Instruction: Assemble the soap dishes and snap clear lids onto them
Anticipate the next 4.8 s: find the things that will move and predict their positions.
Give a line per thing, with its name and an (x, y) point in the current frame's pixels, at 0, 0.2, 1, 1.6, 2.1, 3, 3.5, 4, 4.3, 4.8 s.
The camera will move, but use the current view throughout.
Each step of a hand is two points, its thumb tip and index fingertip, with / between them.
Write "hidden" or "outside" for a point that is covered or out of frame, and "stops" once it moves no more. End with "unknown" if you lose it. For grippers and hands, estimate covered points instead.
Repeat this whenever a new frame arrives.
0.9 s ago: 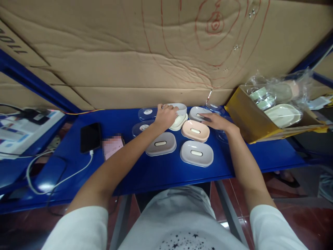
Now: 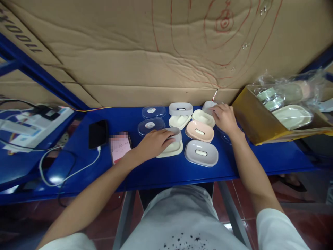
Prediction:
gray soap dish tray: (173, 135) (175, 128) (155, 120) (155, 120) (158, 118) (173, 132) (172, 139) (168, 145) (164, 149) (167, 149)
peach soap dish tray: (200, 131) (195, 129) (208, 110) (204, 117) stops
gray soap dish tray: (201, 153) (201, 153) (201, 153) (190, 138) (224, 112) stops
cream soap dish base: (171, 149) (171, 149) (167, 147) (167, 142) (167, 141) (168, 145) (168, 150) (169, 146) (165, 150) hidden
cream soap dish base: hidden hidden hidden (195, 155) (193, 158) (205, 138) stops
clear lid with sticker: (151, 126) (151, 126) (151, 126) (151, 126) (151, 126) (151, 126) (151, 126) (151, 126) (150, 126) (166, 145)
left hand: (174, 140)/(175, 136) (174, 132)/(176, 129) (184, 161)/(189, 147) (169, 151)/(174, 148) (152, 126)/(152, 121) (166, 145)/(168, 138) (165, 154)/(170, 130) (161, 152)/(163, 144) (150, 138)/(150, 122) (163, 160)/(167, 139)
right hand: (211, 112)/(208, 112) (194, 132)/(196, 131) (211, 115)/(205, 113) (197, 144)/(187, 137) (189, 158)/(179, 143) (180, 142)/(175, 135) (176, 150)/(171, 143) (177, 156)/(170, 153) (176, 159)/(168, 151) (178, 158)/(166, 142)

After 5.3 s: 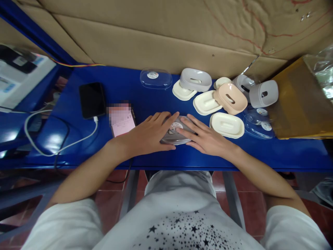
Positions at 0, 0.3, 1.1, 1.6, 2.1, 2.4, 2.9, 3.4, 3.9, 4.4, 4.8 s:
gray soap dish tray: (176, 133) (179, 133) (182, 125) (180, 123) (164, 104) (155, 104) stops
peach soap dish tray: (231, 98) (231, 98) (231, 98) (231, 98) (231, 98) (227, 95) (189, 122) (189, 125) (191, 130) stops
cream soap dish base: (227, 125) (227, 125) (227, 125) (227, 125) (215, 124) (209, 130) (188, 133) (188, 126) (190, 131) stops
clear lid with sticker: (176, 129) (178, 129) (182, 122) (180, 120) (163, 101) (155, 100) stops
clear lid with sticker: (259, 115) (259, 115) (259, 115) (259, 115) (259, 115) (259, 115) (259, 115) (259, 115) (252, 119) (224, 125) (203, 124)
left hand: (176, 146)/(181, 115) (178, 148)/(185, 114) (178, 141)/(188, 111) (175, 137)/(184, 110) (173, 124)/(179, 102) (185, 147)/(195, 136) (176, 132)/(184, 122) (179, 138)/(184, 130) (180, 139)/(187, 133) (179, 141)/(187, 135) (180, 144)/(190, 115)
right hand: (189, 143)/(176, 129) (191, 142)/(177, 131) (191, 138)/(182, 125) (189, 138)/(179, 121) (207, 122)/(210, 126) (224, 105)/(225, 97) (197, 135)/(186, 130) (193, 139)/(185, 135) (243, 141)/(250, 122) (225, 140)/(228, 118) (209, 138)/(204, 119)

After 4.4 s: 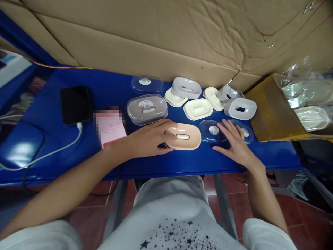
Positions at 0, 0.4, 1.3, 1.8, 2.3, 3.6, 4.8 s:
peach soap dish tray: (183, 137) (183, 135) (179, 138) (176, 135) (155, 121) (148, 122) (148, 122)
gray soap dish tray: (240, 108) (240, 108) (240, 108) (240, 108) (240, 108) (240, 108) (186, 133)
cream soap dish base: (198, 109) (198, 109) (198, 109) (198, 109) (198, 109) (193, 124) (186, 135)
clear lid with sticker: (213, 131) (194, 130) (182, 135) (176, 132) (152, 120) (147, 121) (147, 121)
clear lid with sticker: (243, 133) (243, 133) (243, 133) (243, 133) (217, 136) (187, 152) (147, 95)
left hand: (171, 146)/(179, 140) (173, 150)/(182, 122) (174, 152)/(184, 125) (172, 146)/(178, 126) (152, 133)/(154, 115) (178, 164)/(185, 151) (169, 141)/(173, 133)
right hand: (214, 145)/(217, 124) (200, 142)/(196, 125) (185, 151)/(176, 136) (190, 146)/(187, 122) (217, 149)/(219, 131) (210, 136)/(205, 125) (191, 147)/(185, 140)

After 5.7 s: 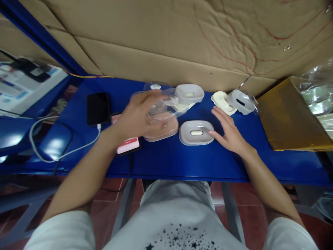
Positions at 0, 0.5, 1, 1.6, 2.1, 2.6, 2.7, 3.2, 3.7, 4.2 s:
gray soap dish tray: (189, 93) (189, 93) (189, 93) (189, 93) (189, 93) (189, 93) (189, 93) (194, 97) (206, 120) (193, 129)
gray soap dish tray: (197, 133) (199, 131) (200, 132) (199, 131) (199, 131) (197, 134) (197, 134) (250, 128) stops
cream soap dish base: (182, 106) (182, 106) (182, 106) (182, 106) (182, 106) (182, 106) (182, 106) (195, 109) (197, 135) (193, 130)
clear lid with sticker: (169, 103) (199, 129) (202, 131) (201, 129) (201, 129) (198, 132) (198, 132) (254, 126) stops
left hand: (167, 121)/(169, 100) (191, 142)/(200, 126) (189, 142)/(203, 129) (189, 140)/(203, 126) (189, 140)/(198, 123) (191, 144)/(193, 124) (192, 145)/(194, 124) (191, 117)/(196, 105) (188, 140)/(197, 138) (182, 140)/(189, 134)
right hand: (209, 132)/(210, 110) (209, 144)/(207, 125) (208, 146)/(210, 126) (206, 144)/(203, 129) (204, 144)/(200, 131) (202, 149)/(200, 130) (204, 149)/(202, 131) (221, 135)/(225, 116) (211, 135)/(205, 129) (199, 144)/(191, 137)

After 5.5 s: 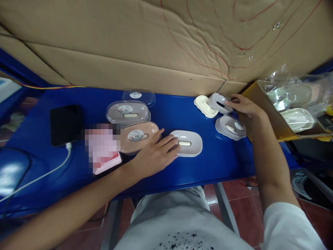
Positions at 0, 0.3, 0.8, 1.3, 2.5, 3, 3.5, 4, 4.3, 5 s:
gray soap dish tray: (186, 143) (185, 143) (182, 141) (181, 133) (185, 104) stops
gray soap dish tray: (220, 103) (220, 103) (220, 103) (220, 103) (220, 103) (220, 103) (220, 103) (220, 103) (223, 105) (197, 127)
cream soap dish base: (205, 106) (205, 106) (205, 106) (205, 106) (205, 106) (211, 104) (204, 123) (196, 143) stops
clear lid with sticker: (138, 97) (138, 97) (138, 97) (138, 97) (194, 153) (178, 148) (181, 150) (175, 140) (157, 126) (159, 124)
clear lid with sticker: (233, 101) (235, 97) (184, 138) (181, 130) (185, 100) stops
left hand: (175, 154)/(180, 149) (176, 154)/(179, 147) (174, 151)/(169, 132) (173, 148)/(169, 127) (188, 169)/(197, 156) (176, 164)/(179, 153) (174, 165)/(181, 153) (172, 157)/(179, 149) (160, 138)/(164, 128) (162, 136)/(162, 124)
right hand: (223, 103)/(229, 97) (223, 103)/(233, 90) (181, 150)/(180, 128) (182, 142)/(180, 121) (201, 125)/(197, 118) (203, 120)/(210, 108) (204, 134)/(198, 127) (216, 128)/(209, 117) (218, 111)/(223, 96) (200, 137)/(194, 128)

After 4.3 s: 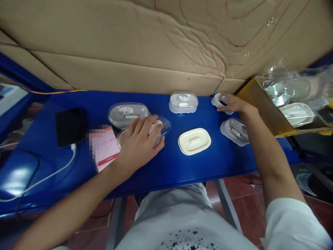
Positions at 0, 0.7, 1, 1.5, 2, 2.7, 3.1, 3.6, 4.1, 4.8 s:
gray soap dish tray: (222, 103) (196, 125) (191, 139) (190, 143) (188, 146) (191, 147) (190, 145) (197, 122) stops
peach soap dish tray: (123, 138) (123, 138) (123, 138) (123, 138) (123, 138) (123, 138) (123, 138) (152, 139) (168, 115) (165, 114)
gray soap dish tray: (235, 132) (235, 132) (235, 132) (235, 132) (235, 132) (235, 132) (235, 132) (234, 136) (224, 112) (224, 113)
clear lid with sticker: (157, 126) (159, 124) (160, 124) (171, 125) (181, 132) (190, 143) (190, 142) (197, 118) stops
clear lid with sticker: (123, 137) (123, 137) (123, 137) (123, 137) (123, 137) (123, 137) (123, 137) (150, 138) (167, 113) (165, 111)
clear lid with sticker: (238, 129) (238, 129) (238, 129) (238, 129) (238, 129) (238, 129) (238, 129) (236, 134) (225, 110) (230, 103)
left hand: (160, 137)/(163, 127) (162, 135)/(162, 123) (162, 135)/(163, 123) (170, 141)/(171, 124) (177, 151)/(181, 132) (179, 160)/(190, 147) (175, 157)/(188, 147) (151, 151)/(163, 139) (164, 121)/(171, 112) (154, 108)/(155, 99)
right hand: (218, 109)/(222, 93) (199, 135)/(193, 126) (197, 153)/(187, 143) (196, 156)/(186, 149) (192, 157)/(182, 152) (199, 156)/(197, 133) (199, 155)/(198, 133) (234, 141)/(239, 127) (224, 118)/(222, 110) (201, 128)/(199, 112)

